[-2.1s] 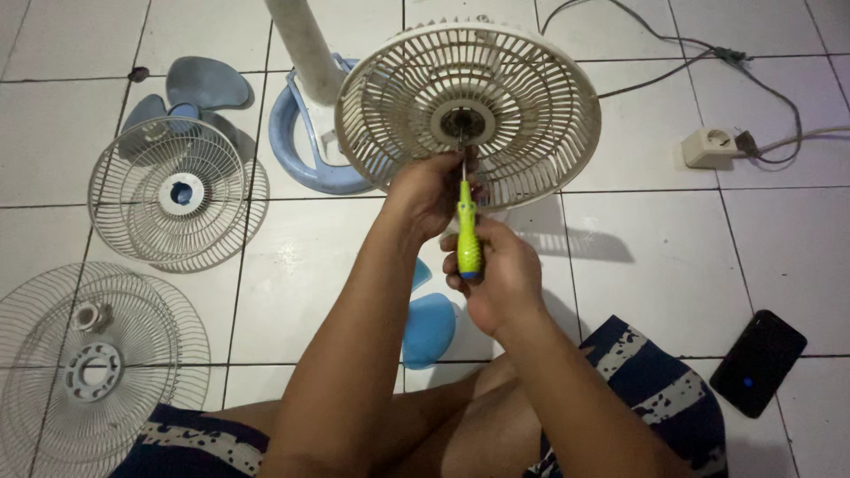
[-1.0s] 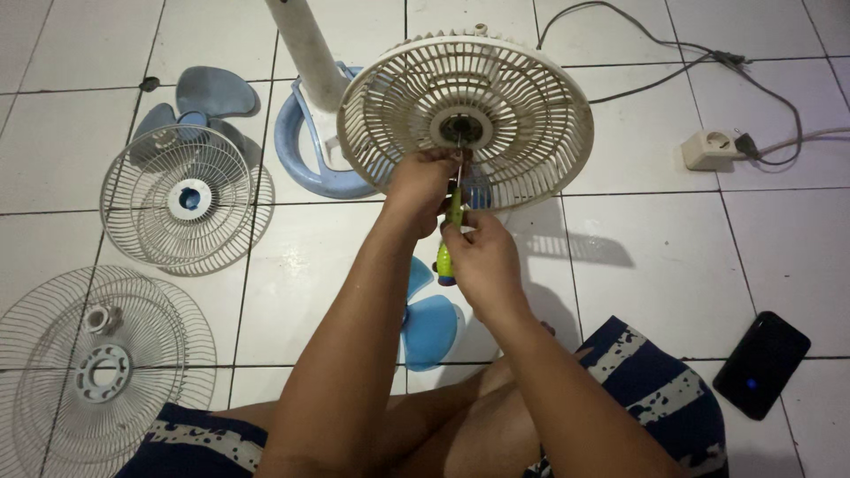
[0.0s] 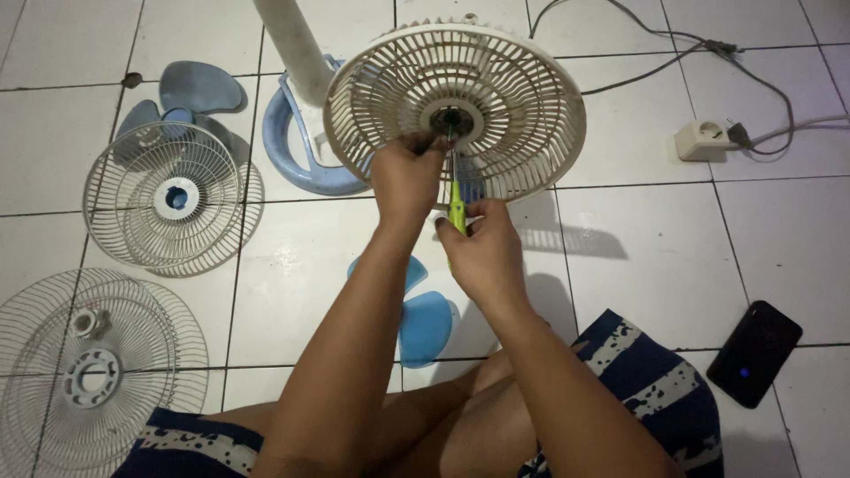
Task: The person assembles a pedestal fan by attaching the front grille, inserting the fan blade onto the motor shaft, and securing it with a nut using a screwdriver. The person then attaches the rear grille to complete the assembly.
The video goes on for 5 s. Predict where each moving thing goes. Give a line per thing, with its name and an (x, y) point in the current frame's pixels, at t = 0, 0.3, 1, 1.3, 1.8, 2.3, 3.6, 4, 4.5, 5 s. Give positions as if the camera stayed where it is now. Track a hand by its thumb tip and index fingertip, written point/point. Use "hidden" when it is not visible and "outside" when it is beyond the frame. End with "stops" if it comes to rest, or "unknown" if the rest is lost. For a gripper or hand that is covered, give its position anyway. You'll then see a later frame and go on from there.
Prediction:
left hand: (441, 144)/(436, 138) (444, 143)/(435, 127) (455, 139)/(460, 150) (454, 147)/(463, 146) (444, 140)/(451, 144) (447, 149)/(461, 148) (442, 143)/(453, 144) (457, 156)/(458, 168) (459, 155)/(459, 165) (446, 120)/(442, 143)
right hand: (441, 224)/(469, 214) (440, 223)/(462, 215) (464, 212)/(458, 215) (472, 201)/(461, 208) (465, 208)/(458, 213) (448, 211)/(459, 208) (451, 212)/(452, 218) (449, 208)/(451, 206) (450, 207)/(449, 209) (435, 221)/(450, 218)

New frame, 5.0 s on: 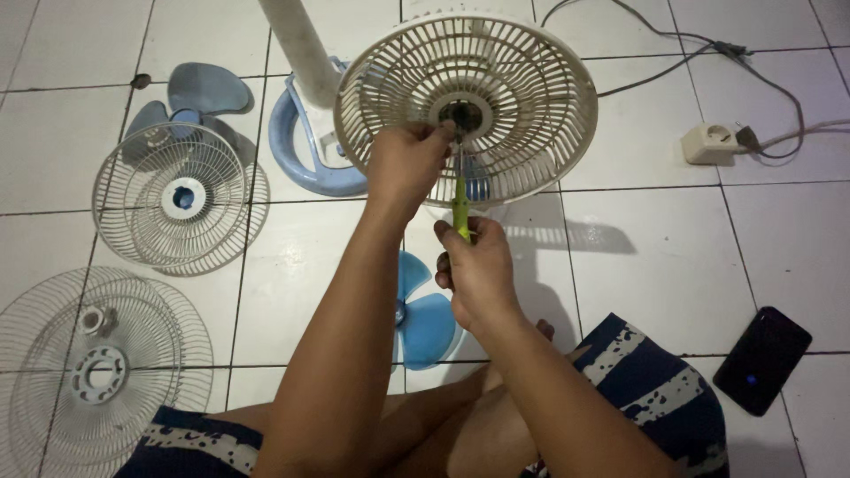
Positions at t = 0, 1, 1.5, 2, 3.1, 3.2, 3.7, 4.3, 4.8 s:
yellow-green screwdriver: (461, 212) (461, 216) (462, 215) (453, 221) (459, 213) (455, 210) (458, 220) (462, 217) (445, 221)
right hand: (439, 226)/(454, 223) (456, 204)/(453, 216) (470, 197)/(456, 215) (443, 212)/(441, 214) (459, 195)/(440, 208) (445, 209)/(450, 213) (460, 198)/(452, 219) (458, 205)/(458, 213) (449, 195)/(436, 210)

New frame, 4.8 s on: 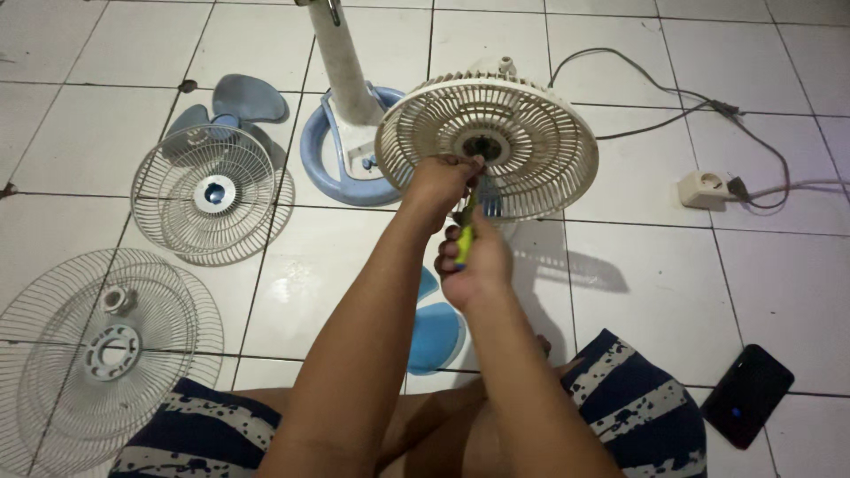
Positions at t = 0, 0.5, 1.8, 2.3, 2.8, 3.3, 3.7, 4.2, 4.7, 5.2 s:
right hand: (474, 205)/(460, 217) (475, 213)/(463, 221) (477, 218)/(462, 224) (465, 218)/(468, 225) (477, 210)/(460, 219) (488, 207)/(480, 213) (486, 209)/(468, 217) (478, 214)/(469, 220) (470, 223)/(467, 219) (479, 214)/(463, 218)

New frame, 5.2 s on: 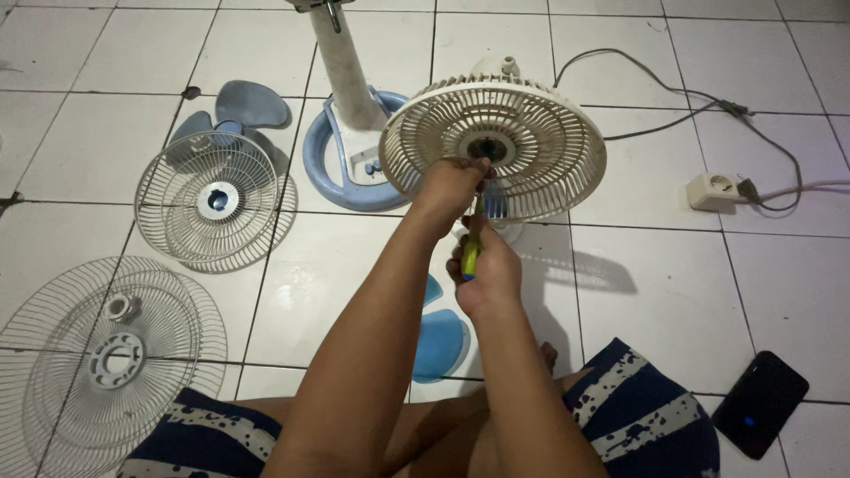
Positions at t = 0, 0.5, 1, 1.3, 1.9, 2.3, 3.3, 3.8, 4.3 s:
left hand: (487, 161)/(488, 180) (482, 163)/(484, 181) (485, 163)/(483, 182) (483, 166)/(487, 184) (475, 107)/(438, 54) (489, 103)/(486, 72) (482, 101)/(476, 75) stops
right hand: (483, 217)/(466, 222) (489, 210)/(484, 215) (486, 222)/(469, 222) stops

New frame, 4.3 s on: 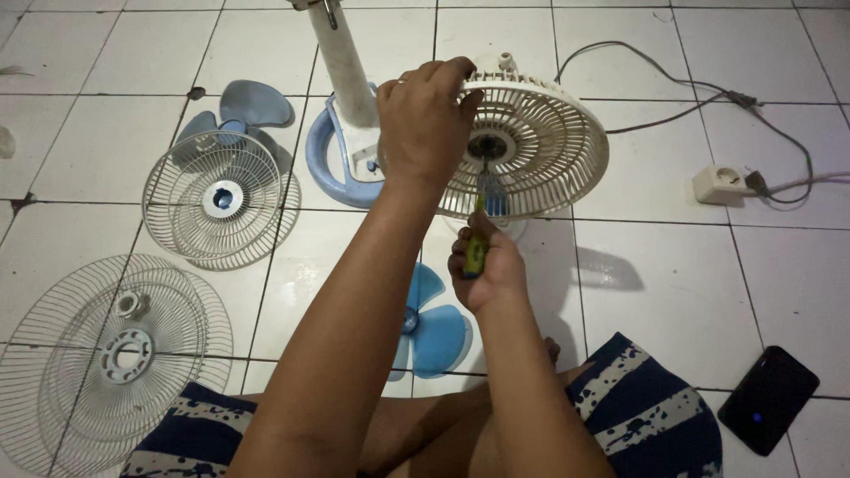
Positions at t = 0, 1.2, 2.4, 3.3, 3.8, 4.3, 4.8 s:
yellow-green screwdriver: (477, 230) (478, 231) (484, 227) (477, 237) (511, 178) stops
left hand: (478, 94)/(468, 71) (476, 98)/(466, 75) (477, 99)/(469, 77) (443, 106)/(431, 71) (392, 148)/(389, 129) (391, 150)/(391, 140) (391, 154)/(391, 146)
right hand: (478, 210)/(474, 220) (483, 219)/(474, 221) (489, 209)/(468, 215) (474, 232)/(469, 229) (487, 180)/(500, 188) (486, 176)/(496, 176) (486, 174)/(501, 179)

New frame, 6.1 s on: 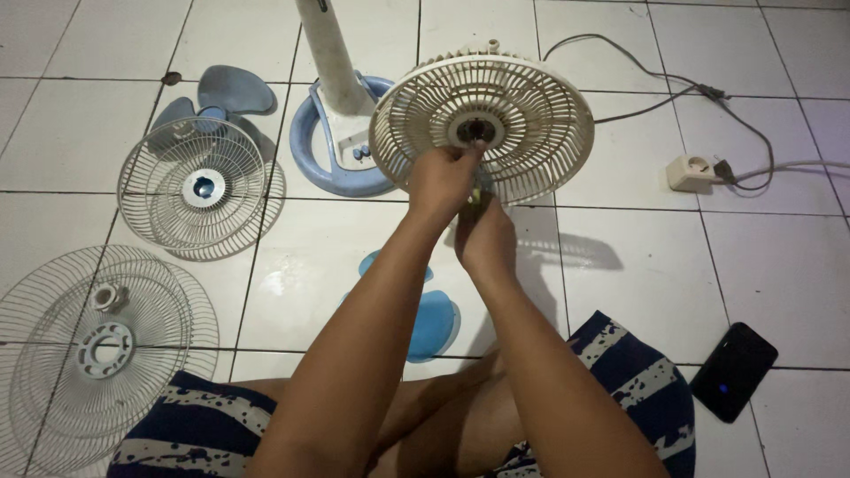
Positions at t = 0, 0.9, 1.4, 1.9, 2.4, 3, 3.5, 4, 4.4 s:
yellow-green screwdriver: (475, 198) (478, 222) (476, 223) (482, 214) (478, 217) (475, 231) (472, 227) (471, 226) (465, 214)
left hand: (479, 146)/(470, 169) (480, 140)/(472, 160) (487, 145)/(482, 162) (486, 139)/(486, 160) (485, 137)/(491, 157) (464, 155)/(462, 171) (558, 297)/(590, 324) (622, 363)/(651, 356) (479, 187)/(464, 184)
right hand: (463, 201)/(476, 197) (480, 194)/(475, 189) (473, 195)/(474, 197) (491, 192)/(475, 187) (481, 202)/(474, 198) (470, 210)/(464, 216) (465, 216)/(463, 227) (462, 215)/(462, 222) (489, 210)/(482, 208)

